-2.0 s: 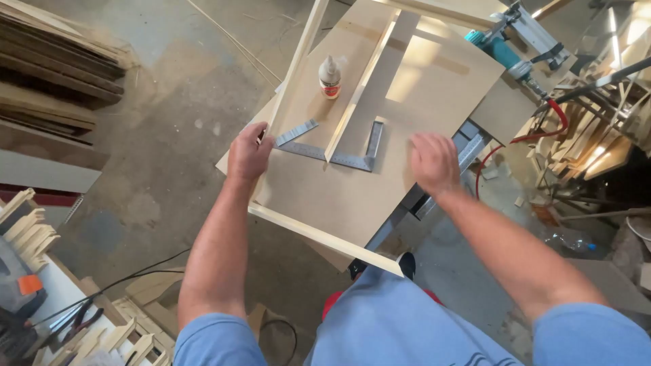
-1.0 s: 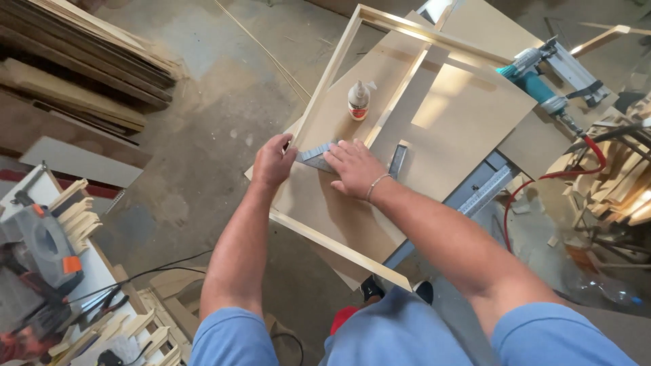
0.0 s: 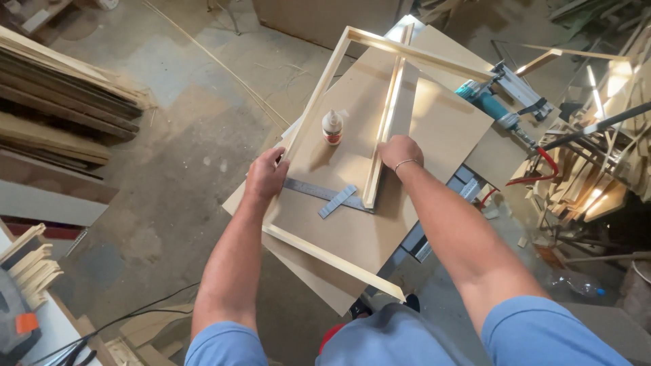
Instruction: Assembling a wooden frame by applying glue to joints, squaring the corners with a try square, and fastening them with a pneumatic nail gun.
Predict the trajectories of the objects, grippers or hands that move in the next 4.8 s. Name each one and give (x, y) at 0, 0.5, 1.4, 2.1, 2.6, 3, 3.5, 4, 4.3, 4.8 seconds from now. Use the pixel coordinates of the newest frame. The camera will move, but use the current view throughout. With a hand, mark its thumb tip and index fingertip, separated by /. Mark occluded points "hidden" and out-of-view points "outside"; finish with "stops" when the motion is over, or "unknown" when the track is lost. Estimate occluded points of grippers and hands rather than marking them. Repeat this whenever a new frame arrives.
three-sided wooden frame: (307, 117) (299, 119) (311, 119) (321, 130) (312, 118) (308, 124) stops
long mitred wooden strip: (390, 110) (469, 142) (565, 197) (538, 233) (484, 221) (483, 230) (470, 220) (459, 217) (460, 219) (460, 224)
left hand: (288, 162)/(284, 149) (279, 166)/(275, 153) (281, 166)/(274, 150) (364, 292)/(366, 286) (346, 284)/(346, 280) stops
right hand: (379, 148)/(389, 150) (460, 177)/(460, 182) (494, 248)/(490, 249) (417, 244)/(424, 237) (404, 239)/(417, 236) (400, 235)/(421, 227) (396, 234)/(421, 222) (394, 232)/(416, 221) (383, 258)/(399, 244) (378, 260)/(396, 243)

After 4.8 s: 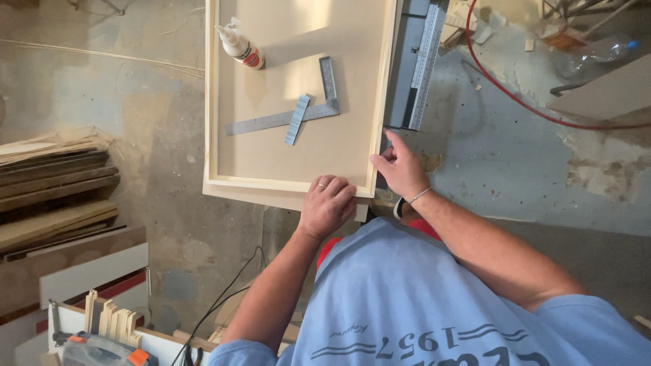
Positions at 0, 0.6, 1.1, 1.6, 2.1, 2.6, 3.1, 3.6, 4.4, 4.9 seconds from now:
three-sided wooden frame: (212, 69) (213, 71) (215, 80) (215, 82) (215, 83) (225, 65) (222, 50) (223, 49) (216, 51) (212, 30)
long mitred wooden strip: (384, 77) (383, 79) (381, 91) (380, 94) (379, 96) (380, 86) (378, 91) (378, 96) (379, 92) (379, 72)
left hand: (353, 195)/(352, 194) (356, 195)/(355, 192) (358, 193)/(358, 191) (358, 192)/(359, 189) (362, 195)/(357, 190) (368, 199)/(383, 169) (364, 197)/(381, 167) (364, 195)/(379, 167) (328, 222)/(361, 187) (311, 193)/(333, 158)
right hand: (374, 158)/(384, 131) (375, 179)/(383, 156) (377, 180)/(381, 153) (376, 181)/(383, 152) (375, 182)/(383, 153) (366, 207)/(376, 175) (366, 198)/(376, 183) (367, 194)/(373, 183) (355, 206)/(348, 210) (358, 179)/(353, 188)

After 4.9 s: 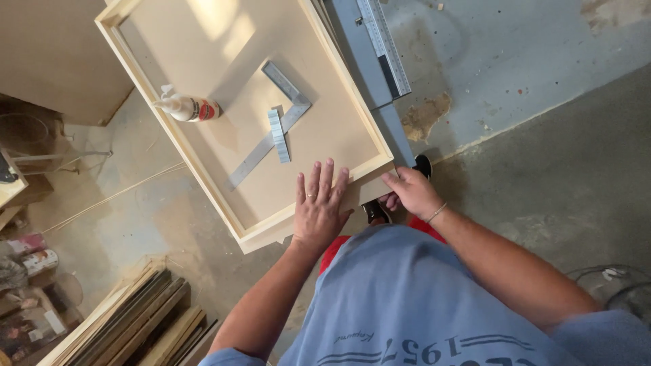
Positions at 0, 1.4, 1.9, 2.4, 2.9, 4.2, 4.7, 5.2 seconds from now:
three-sided wooden frame: (173, 132) (175, 125) (175, 126) (175, 126) (174, 130) (182, 121) (201, 112) (215, 106)
left hand: (349, 213)/(348, 170) (387, 164)/(383, 127) stops
right hand: (383, 173)/(384, 183) (388, 158)/(385, 147) (388, 157)/(386, 148) (390, 156)/(387, 146) (390, 153)/(386, 146) (394, 163)/(391, 148) (398, 164)/(392, 153) (381, 159)/(390, 152)

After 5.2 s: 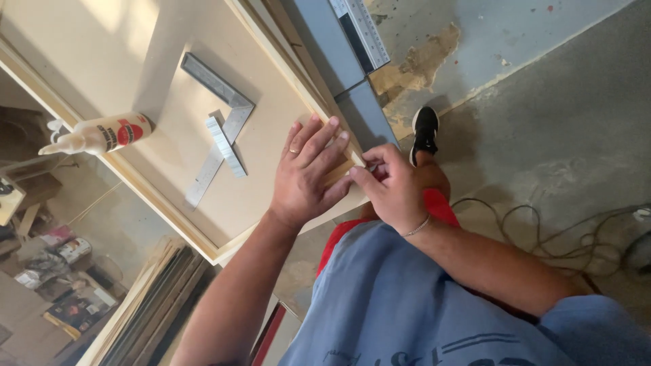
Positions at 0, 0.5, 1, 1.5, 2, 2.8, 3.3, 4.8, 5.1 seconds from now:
three-sided wooden frame: (107, 158) (137, 147) (142, 144) (73, 169) (59, 170) (64, 156) (77, 180) (97, 155) (98, 155)
long mitred wooden strip: (280, 59) (281, 58) (281, 63) (237, 21) outside outside outside (279, 63) (279, 63)
teal pneumatic nail gun: hidden hidden hidden hidden outside outside outside (462, 117) (458, 117)
red air hose: hidden hidden hidden hidden outside outside (411, 32) (553, 12) (543, 15)
left hand: (358, 175)/(350, 136) (358, 176)/(348, 135) (358, 176)/(347, 137) (355, 177)/(347, 135) (338, 186)/(335, 141) (334, 174)/(337, 135) (350, 180)/(342, 135) (354, 176)/(347, 138) (355, 176)/(347, 139)
right hand: (354, 166)/(365, 155) (363, 163)/(362, 154) (365, 161)/(364, 160) (379, 140)/(372, 126) outside outside outside (456, 127)/(477, 145) (455, 128)/(474, 146)

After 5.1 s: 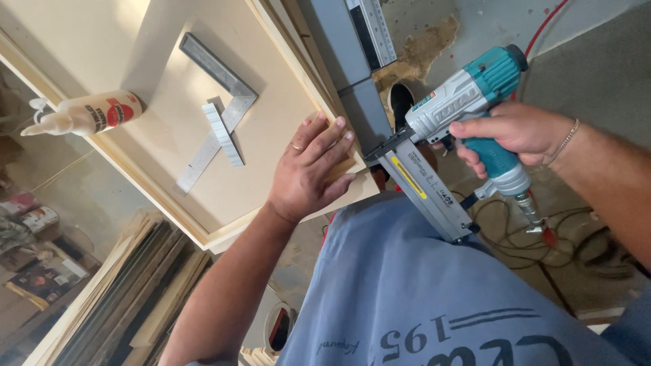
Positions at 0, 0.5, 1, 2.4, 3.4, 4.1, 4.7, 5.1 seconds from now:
three-sided wooden frame: (92, 139) (93, 141) (94, 140) (129, 133) (129, 128) (122, 132) (52, 162) (69, 154)
long mitred wooden strip: (288, 53) (289, 58) (291, 65) (297, 57) (295, 58) (295, 60) outside outside
teal pneumatic nail gun: (461, 125) (461, 123) (463, 127) (463, 133) (454, 133) (484, 118) outside outside
red air hose: (546, 25) (538, 26) (533, 32) (530, 62) (524, 67) (535, 40) outside outside
right hand: (454, 133)/(470, 152) (454, 135)/(467, 148) (456, 137)/(445, 150) (454, 143)/(464, 160) (443, 137)/(464, 169) (475, 131)/(468, 133) (506, 14)/outside outside

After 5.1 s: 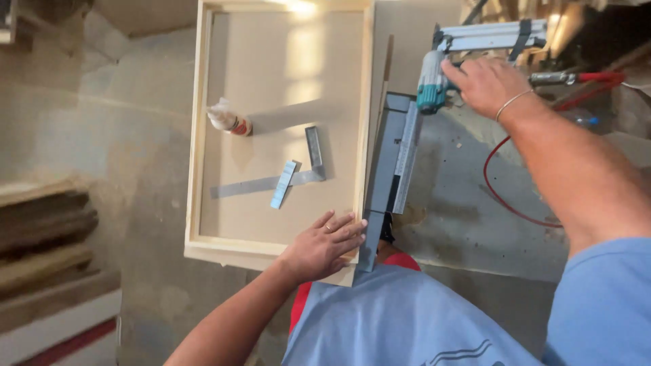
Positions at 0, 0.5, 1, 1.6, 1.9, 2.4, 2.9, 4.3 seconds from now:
three-sided wooden frame: (198, 122) (203, 148) (200, 189) (244, 246) (247, 245) (250, 245) (195, 137) (202, 124)
long mitred wooden strip: (364, 122) (373, 112) (371, 130) (359, 133) (352, 141) (353, 129) (355, 125) (370, 103)
strip of brad nails: (284, 184) (284, 184) (284, 184) (284, 184) (284, 184) (284, 184) (287, 194) (303, 158)
teal pneumatic nail gun: (458, 66) (407, 48) (412, 44) (419, 40) stops
red air hose: (488, 178) (478, 157) (446, 188) (386, 247) stops
left hand: (347, 264)/(363, 240) (356, 270)/(359, 225) (358, 266)/(329, 229) (359, 267)/(329, 226) (356, 269)/(326, 228) (356, 267)/(327, 226) (356, 268)/(330, 230) (355, 211)/(320, 212)
right hand: (468, 90)/(445, 64) (426, 41)/(429, 32) unknown

